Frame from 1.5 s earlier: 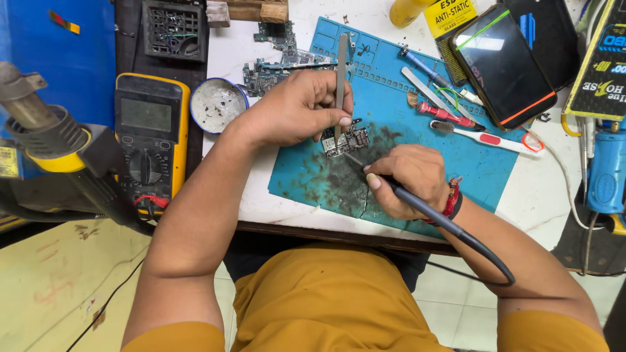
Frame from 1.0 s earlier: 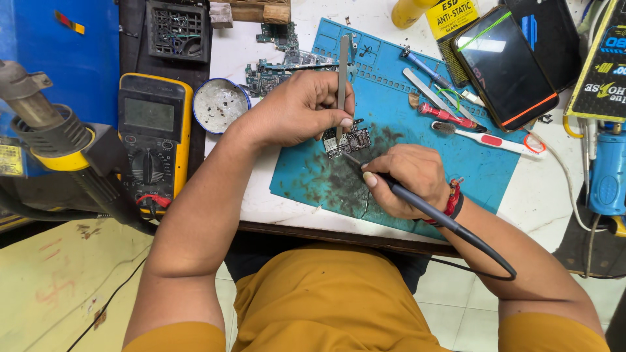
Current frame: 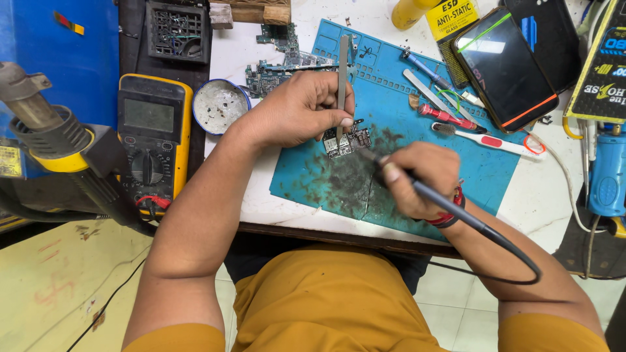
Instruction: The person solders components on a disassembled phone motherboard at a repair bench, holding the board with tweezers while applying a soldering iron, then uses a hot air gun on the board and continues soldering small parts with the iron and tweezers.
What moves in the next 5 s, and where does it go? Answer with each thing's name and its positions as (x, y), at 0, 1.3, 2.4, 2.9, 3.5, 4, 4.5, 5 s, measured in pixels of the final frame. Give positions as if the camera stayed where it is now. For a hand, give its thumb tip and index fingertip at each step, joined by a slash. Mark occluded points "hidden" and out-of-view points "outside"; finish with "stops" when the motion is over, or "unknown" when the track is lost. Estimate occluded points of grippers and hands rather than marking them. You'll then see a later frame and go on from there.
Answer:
soldering iron: (421, 188) (417, 196) (410, 196) (411, 197) (412, 194) (415, 195) (412, 201) (408, 201)
black phone motherboard: (347, 142) (364, 145) stops
left hand: (347, 120)/(347, 112) (350, 105)/(348, 98) (350, 103)/(349, 97) (350, 104)/(349, 98) (351, 103)/(349, 97) (351, 103)/(349, 97) stops
right hand: (387, 163)/(385, 158) (377, 167)/(383, 162) (372, 166)/(374, 160) (373, 166)/(375, 161) (373, 167)/(375, 160) (375, 167)/(381, 160) (372, 172)/(379, 165) (368, 171)/(373, 165)

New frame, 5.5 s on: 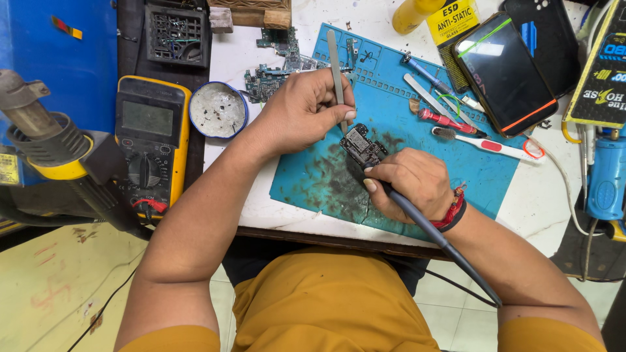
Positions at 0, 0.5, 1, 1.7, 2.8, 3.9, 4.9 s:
metal tweezers: (337, 81) (338, 81) (338, 83) (337, 81) (249, 169) (273, 160) (297, 151)
soldering iron: (408, 207) (408, 207) (408, 207) (408, 206) (398, 180) (440, 185) (388, 184)
black phone motherboard: (363, 148) (363, 147) (363, 147) (363, 146) (371, 155) (348, 155) (350, 152)
left hand: (350, 112)/(347, 107) (351, 111)/(348, 106) (350, 112)/(349, 107) (351, 111)/(349, 106) (289, 171)/(280, 164) (309, 161)/(301, 153) (329, 147)/(320, 145)
right hand: (370, 176)/(374, 170) (370, 176)/(373, 168) (369, 176)/(373, 169) (371, 176)/(374, 169) (372, 179)/(386, 140) (403, 159)/(411, 135) (366, 178)/(368, 153)

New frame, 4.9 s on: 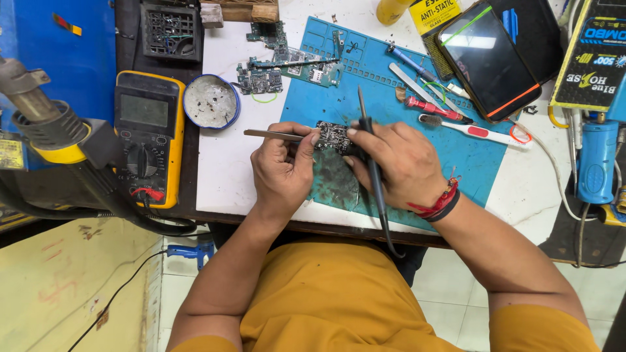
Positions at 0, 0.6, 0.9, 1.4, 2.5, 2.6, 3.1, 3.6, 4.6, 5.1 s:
soldering iron: (373, 166) (397, 166) (401, 169) (400, 166) (370, 168) (366, 171) (362, 170) (391, 168) (399, 182) (399, 182)
right hand: (352, 162)/(352, 136) (364, 149)/(376, 133) (363, 156)/(371, 148) (363, 156)/(369, 150) (344, 158)/(343, 122) (343, 162)/(340, 126) (340, 169)/(340, 127) (357, 157)/(370, 126) (360, 165)/(369, 161) (360, 165)/(369, 161)

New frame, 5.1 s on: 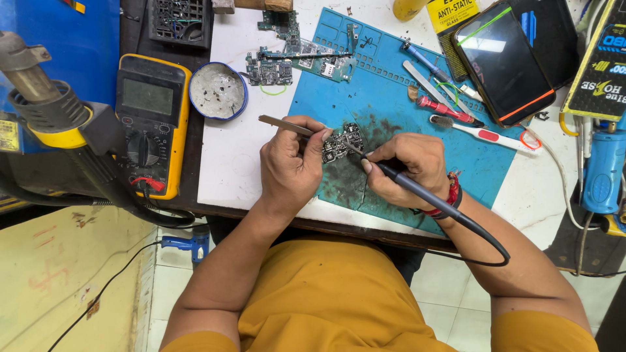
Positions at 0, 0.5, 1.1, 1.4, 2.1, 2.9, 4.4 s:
metal tweezers: (296, 128) (292, 129) (306, 69) (297, 112) (277, 211) (242, 196) (302, 157)
soldering iron: (408, 183) (404, 164) (386, 153) (403, 133) (388, 165) (370, 182) (416, 191)
black phone motherboard: (342, 143) (341, 143) (354, 119) (368, 97) (363, 88) (365, 75) (365, 75)
L-shaped green circuit board: (285, 27) (285, 27) (285, 29) (292, 63) (308, 142) (326, 112) (325, 101)
left hand: (326, 129)/(319, 128) (307, 131)/(308, 138) (298, 57)/(303, 58) (280, 82)/(272, 87) (297, 196)/(288, 194) (254, 198)/(258, 170) (327, 155)/(322, 151)
right hand: (368, 164)/(378, 161) (364, 152)/(370, 122) (363, 143)/(375, 111) (387, 116)/(403, 88) (369, 142)/(366, 119) (345, 175)/(344, 154) (375, 176)/(383, 170)

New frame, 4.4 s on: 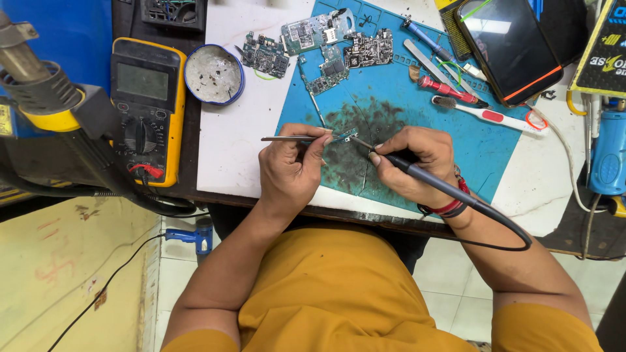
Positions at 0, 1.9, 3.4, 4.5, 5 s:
metal tweezers: (301, 139) (232, 265) (321, 212) (367, 154) (404, 166)
soldering iron: (419, 173) outside stops
L-shaped green circuit board: (325, 78) hidden (330, 97) (331, 85) (326, 137)
hot air gun with yellow collar: (51, 113) (51, 113) (345, 166) (279, 145) (324, 94)
left hand: (327, 136)/(322, 132) (263, 260)/(261, 247) (274, 233)/(261, 213) (285, 116)/(267, 128) (337, 9)/(315, 49)
right hand: (377, 158)/(385, 152) (150, 20)/outside (318, 228)/(303, 224) (339, 150)/(357, 128) (388, 156)/(408, 129)

